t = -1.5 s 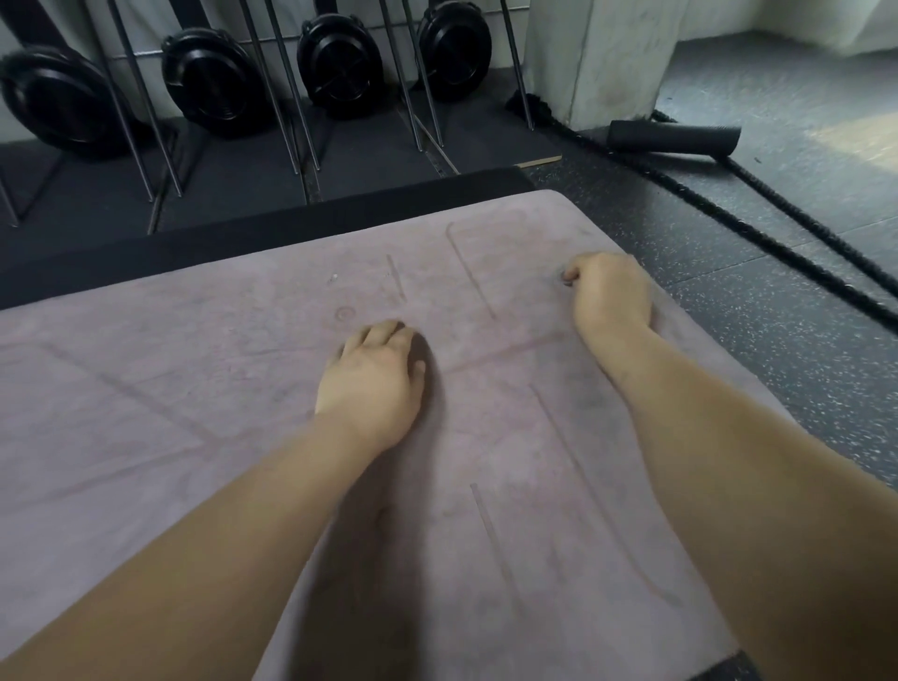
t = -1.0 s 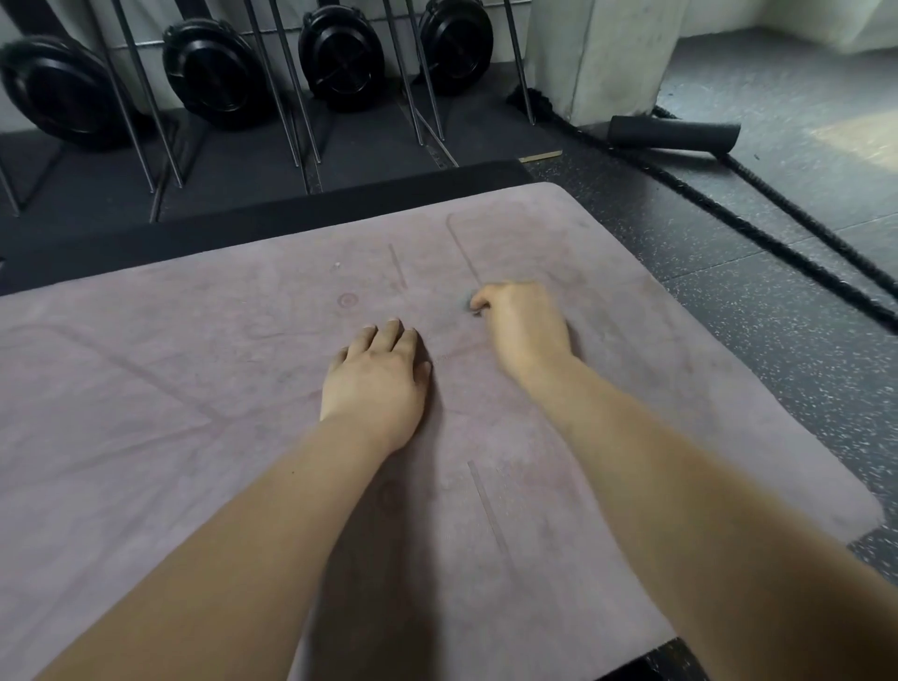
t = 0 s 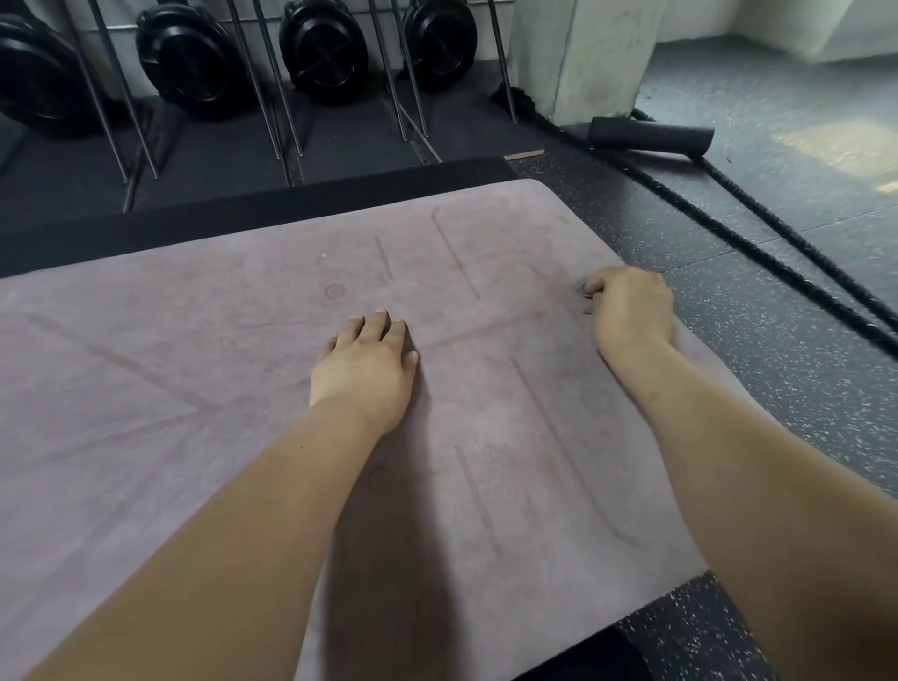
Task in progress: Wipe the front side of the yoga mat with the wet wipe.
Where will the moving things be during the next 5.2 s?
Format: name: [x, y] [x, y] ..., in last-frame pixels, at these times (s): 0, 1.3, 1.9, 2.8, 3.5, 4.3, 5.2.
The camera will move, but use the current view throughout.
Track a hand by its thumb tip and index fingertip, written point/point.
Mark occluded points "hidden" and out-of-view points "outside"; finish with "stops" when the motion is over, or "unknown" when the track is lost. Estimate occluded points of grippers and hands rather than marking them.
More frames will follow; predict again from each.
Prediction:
crumpled grey wet wipe: [584, 289] [558, 349] [531, 390] [585, 421] [578, 475] [412, 640] [633, 516]
left hand: [409, 349]/[395, 320] [437, 389]/[429, 346] [427, 413]/[426, 364] [469, 436]/[429, 364] [478, 459]/[460, 396] [482, 458]/[463, 398] [539, 466]/[534, 404]
right hand: [612, 311]/[583, 302] [577, 369]/[558, 352] [547, 415]/[535, 397] [605, 449]/[586, 431] [601, 507]/[575, 478] outside/[397, 649] [659, 553]/[640, 522]

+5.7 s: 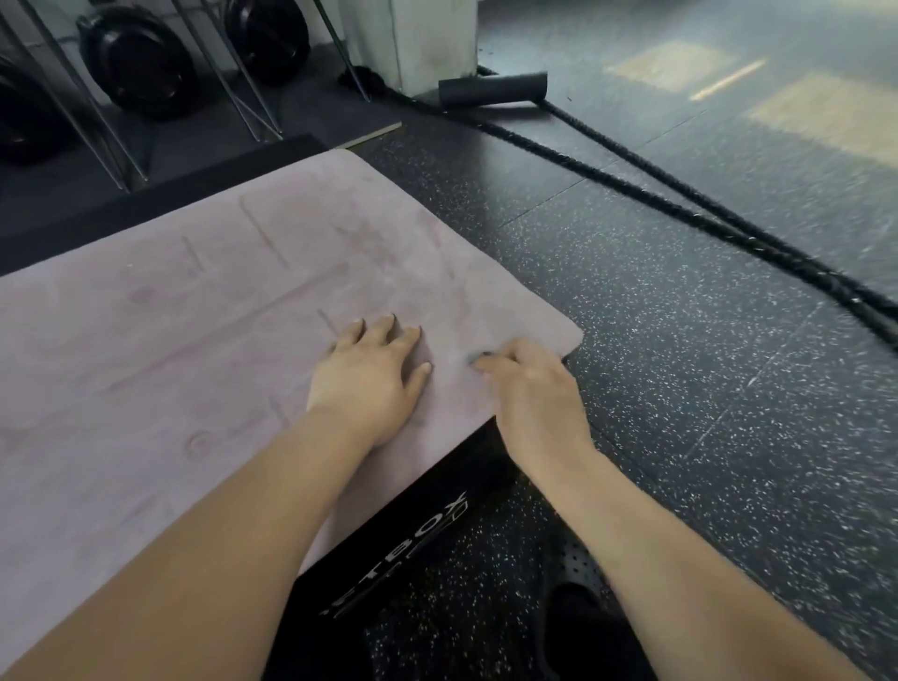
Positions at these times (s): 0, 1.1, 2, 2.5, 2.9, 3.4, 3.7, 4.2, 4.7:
crumpled grey wet wipe: [478, 359] [405, 296] [443, 239] [407, 219] [403, 203] [384, 186] [328, 196] [327, 179] [301, 166]
left hand: [427, 361]/[413, 324] [425, 362]/[410, 333] [374, 289]/[372, 289] [361, 274]/[358, 266] [352, 255]/[356, 261] [340, 261]/[341, 243] [342, 258]/[328, 233] [326, 230]/[315, 230] [332, 233]/[316, 227]
right hand: [488, 378]/[481, 367] [417, 306]/[402, 297] [460, 251]/[445, 245] [421, 221]/[404, 220] [417, 209]/[403, 210] [401, 195]/[386, 194] [335, 197]/[323, 196] [338, 183]/[327, 182] [319, 168]/[307, 172]

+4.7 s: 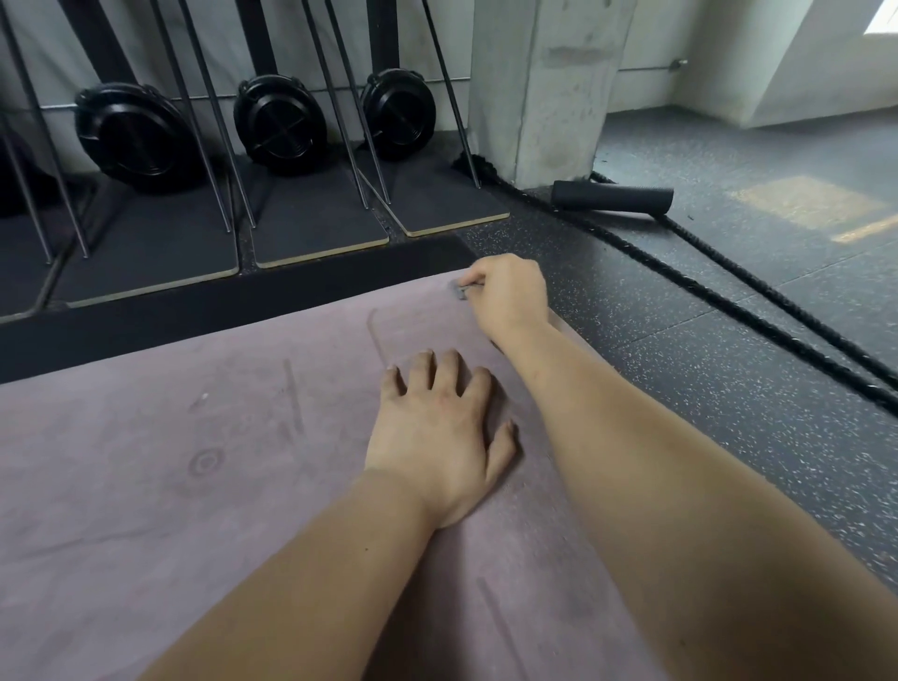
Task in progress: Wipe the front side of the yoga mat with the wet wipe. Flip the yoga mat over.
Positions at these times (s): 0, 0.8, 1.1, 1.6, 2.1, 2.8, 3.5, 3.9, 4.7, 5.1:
crumpled grey wet wipe: [459, 289] [499, 271] [447, 310] [483, 410] [242, 584] hidden hidden hidden outside outside
left hand: [509, 421]/[475, 391] [507, 421]/[476, 391] [508, 420]/[470, 391] [451, 453]/[450, 418] outside unknown
right hand: [482, 297]/[463, 296] [524, 286]/[506, 283] [466, 316]/[452, 316] [500, 435]/[490, 422] [284, 596]/[230, 577] unknown

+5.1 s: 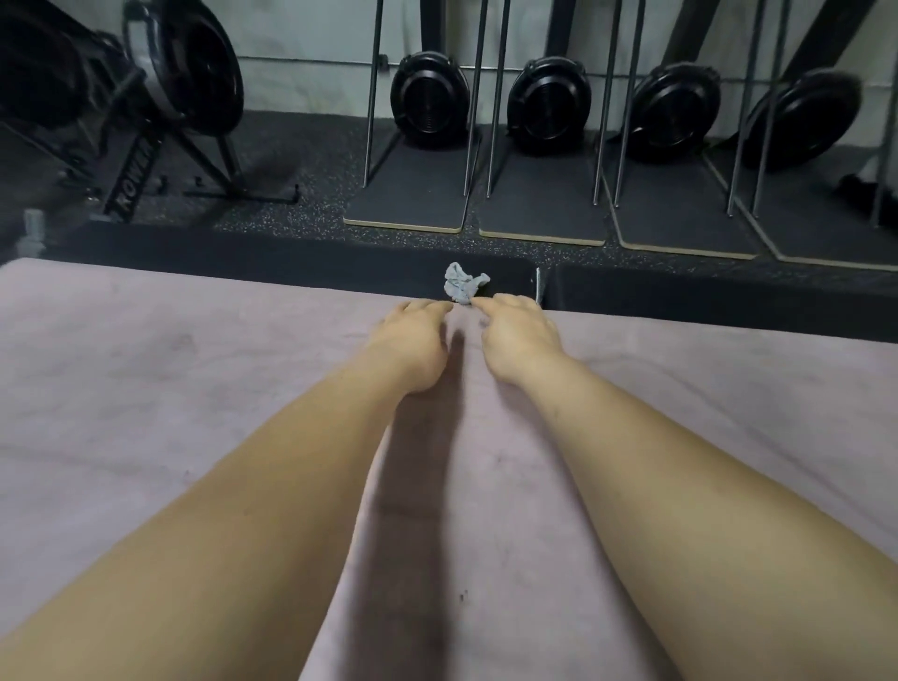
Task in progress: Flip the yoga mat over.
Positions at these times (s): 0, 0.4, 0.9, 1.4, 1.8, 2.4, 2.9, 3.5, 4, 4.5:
pink yoga mat: [463, 491] [463, 491] [463, 491] [463, 491] [541, 465] [503, 433] [550, 308] [655, 271] [572, 409] [523, 520]
left hand: [440, 333]/[445, 303] [434, 544]/[460, 463] outside outside outside unknown
right hand: [493, 332]/[475, 296] [565, 531]/[526, 466] outside outside outside unknown

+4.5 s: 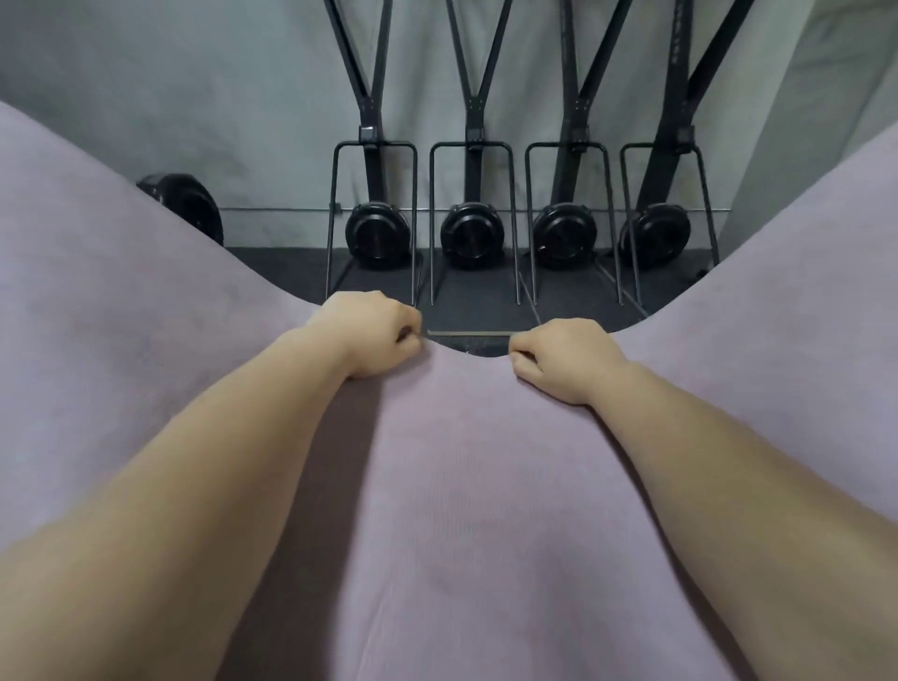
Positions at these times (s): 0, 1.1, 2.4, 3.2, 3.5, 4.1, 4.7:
pink yoga mat: [477, 541] [481, 513] [460, 486] [414, 493] [380, 528] [409, 520] [462, 515]
left hand: [413, 334]/[402, 342] [444, 390]/[424, 391] [420, 530]/[415, 473] [168, 574]/[230, 482] outside/[189, 604] outside/[176, 599] outside/[355, 605]
right hand: [521, 352]/[532, 362] [500, 390]/[489, 374] [513, 619]/[463, 511] [437, 572]/[440, 481] [418, 628]/[399, 512] [587, 663]/[581, 546] [832, 679]/[765, 572]

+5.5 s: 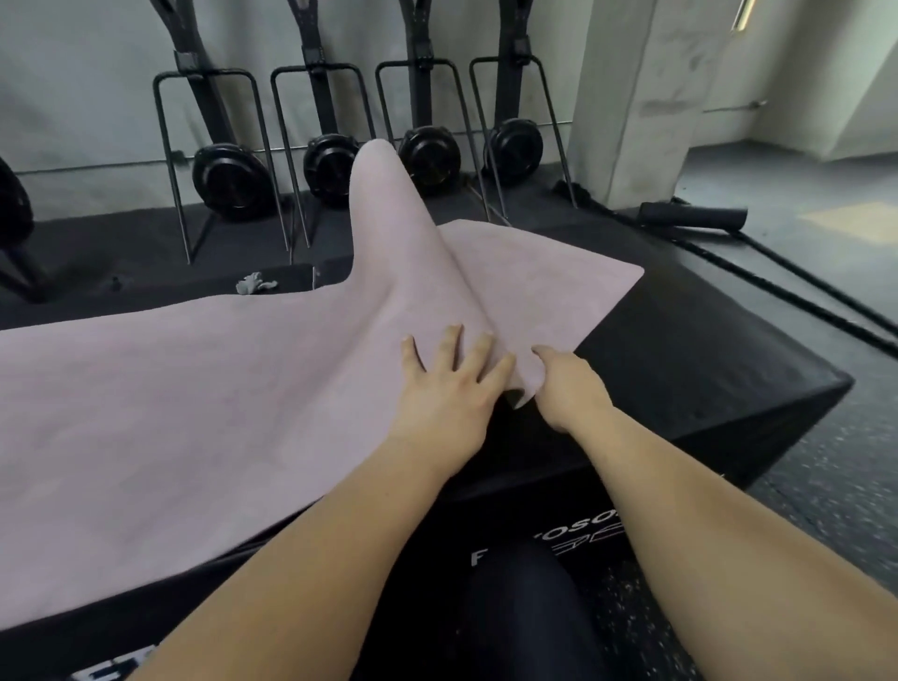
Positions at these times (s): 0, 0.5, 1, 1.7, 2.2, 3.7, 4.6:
pink yoga mat: [316, 386] [336, 370] [404, 366] [421, 369] [356, 404] [140, 436] [83, 424]
left hand: [474, 401]/[499, 351] [483, 384]/[496, 349] [503, 434]/[524, 401] [520, 471]/[545, 441] [448, 511]/[459, 446] outside outside
right hand: [549, 392]/[541, 337] [527, 370]/[538, 358] [662, 362]/[666, 350] [667, 419]/[704, 410] [484, 416]/[490, 375] outside outside

